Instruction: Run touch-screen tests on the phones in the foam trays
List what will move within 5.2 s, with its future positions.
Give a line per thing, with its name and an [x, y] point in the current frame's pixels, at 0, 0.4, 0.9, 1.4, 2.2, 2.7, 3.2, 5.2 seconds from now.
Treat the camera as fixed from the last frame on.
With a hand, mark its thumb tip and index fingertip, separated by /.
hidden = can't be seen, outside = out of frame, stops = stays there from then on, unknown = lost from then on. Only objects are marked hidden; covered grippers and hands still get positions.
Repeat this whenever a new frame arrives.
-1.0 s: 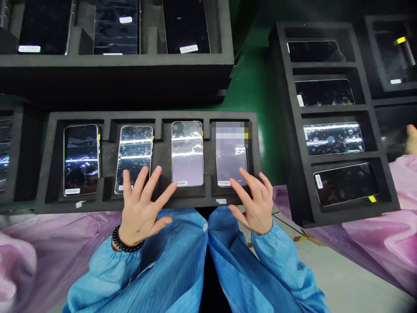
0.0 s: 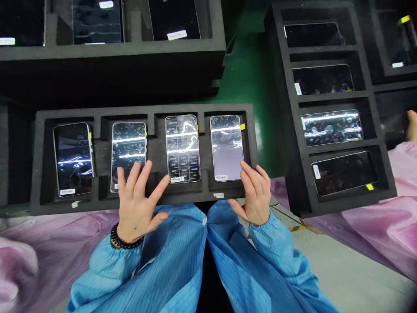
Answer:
black foam tray holding four phones: [149, 157] [149, 157] [149, 157] [149, 157] [149, 157] [149, 161] [170, 172] [177, 166]
left hand: [169, 217]/[169, 177] [169, 215]/[165, 175] [168, 192]/[170, 148] [185, 165]/[196, 143] [128, 162]/[115, 119] [43, 131]/[46, 121] [71, 185]/[51, 162] [90, 210]/[111, 190]
right hand: [229, 199]/[241, 173] [230, 200]/[223, 175] [251, 175]/[242, 154] [256, 157]/[242, 148] [264, 161]/[272, 135] [251, 176]/[260, 155] [231, 168]/[223, 153] [163, 184]/[158, 177]

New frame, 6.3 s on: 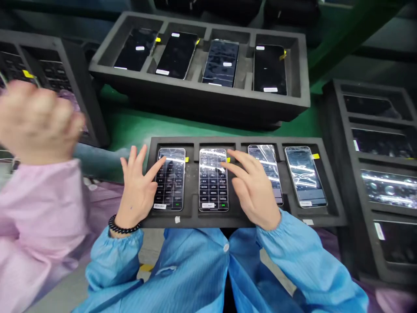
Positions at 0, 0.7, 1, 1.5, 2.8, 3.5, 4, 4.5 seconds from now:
left hand: [157, 183]/[165, 158] [156, 181]/[158, 150] [157, 176]/[160, 152] [161, 169]/[165, 147] [161, 184]/[167, 163] [154, 179]/[159, 152] [158, 189]/[167, 166] [154, 195]/[165, 172]
right hand: [234, 178]/[219, 166] [231, 173]/[229, 152] [214, 168]/[212, 158] [210, 166]/[208, 153] [216, 187]/[211, 173] [225, 193]/[220, 180] [217, 185]/[214, 169] [204, 194]/[200, 180]

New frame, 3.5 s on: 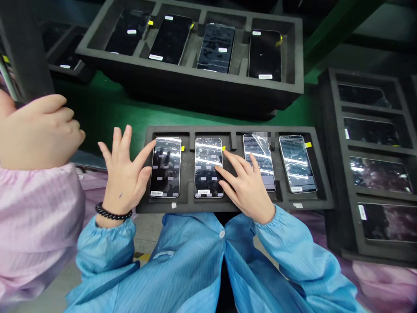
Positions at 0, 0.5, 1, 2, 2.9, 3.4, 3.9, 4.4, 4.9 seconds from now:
left hand: [151, 165]/[155, 140] [155, 175]/[164, 154] [151, 181]/[162, 160] [136, 206]/[152, 179] [136, 212]/[155, 179] [142, 199]/[154, 169] [157, 177]/[162, 155] [163, 205]/[176, 183] [129, 199]/[157, 168]
right hand: [221, 180]/[216, 168] [213, 172]/[211, 158] [200, 181]/[196, 168] [209, 207]/[203, 195] [205, 184]/[201, 178] [212, 181]/[208, 169] [216, 187]/[211, 177] [212, 188]/[205, 180] [230, 178]/[220, 170]

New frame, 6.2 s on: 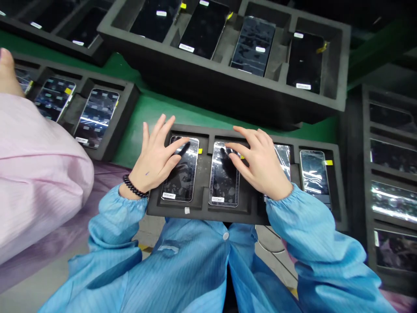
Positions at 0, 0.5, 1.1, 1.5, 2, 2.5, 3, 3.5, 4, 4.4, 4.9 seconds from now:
left hand: [180, 156]/[190, 139] [191, 160]/[199, 142] [185, 157]/[188, 143] [174, 155]/[177, 143] [179, 168]/[180, 150] [180, 158]/[177, 144] [176, 178]/[174, 158] [172, 197]/[170, 173] [167, 217]/[171, 189] [166, 227]/[165, 199] [159, 226]/[168, 197]
right hand: [232, 153]/[225, 147] [220, 155]/[215, 148] [225, 156]/[221, 148] [239, 157]/[236, 149] [239, 166]/[237, 157] [237, 161]/[236, 151] [239, 178]/[236, 167] [238, 197]/[236, 185] [239, 214]/[235, 203] [238, 218]/[235, 212] [236, 219]/[229, 207]

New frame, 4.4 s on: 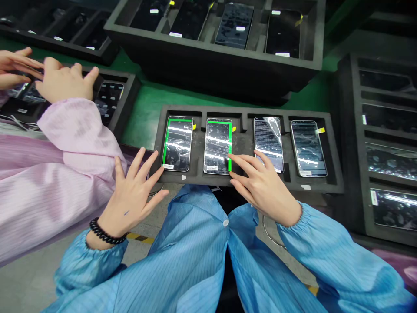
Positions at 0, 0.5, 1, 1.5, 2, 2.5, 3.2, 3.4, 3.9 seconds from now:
left hand: [167, 189]/[166, 169] [161, 188]/[169, 168] [172, 191]/[183, 169] [181, 193]/[194, 171] [181, 180]/[194, 159] [183, 157]/[193, 144] [186, 136]/[194, 125] [188, 129]/[194, 121] [188, 125]/[193, 118]
right hand: [231, 179]/[230, 178] [230, 181]/[225, 174] [221, 180]/[215, 173] [211, 180]/[208, 174] [210, 174]/[208, 169] [212, 157]/[207, 152] [212, 133]/[207, 132] [213, 125]/[208, 125] [213, 123]/[208, 123]

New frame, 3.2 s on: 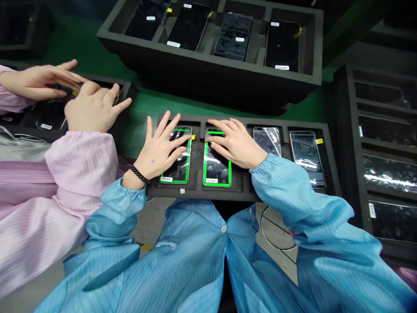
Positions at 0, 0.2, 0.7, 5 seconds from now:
left hand: [185, 147]/[193, 136] [186, 140]/[192, 130] [187, 136]/[191, 128] [154, 184]/[151, 153]
right hand: [211, 145]/[206, 142] [212, 136]/[206, 135] [212, 135]/[206, 133] [215, 190]/[208, 182]

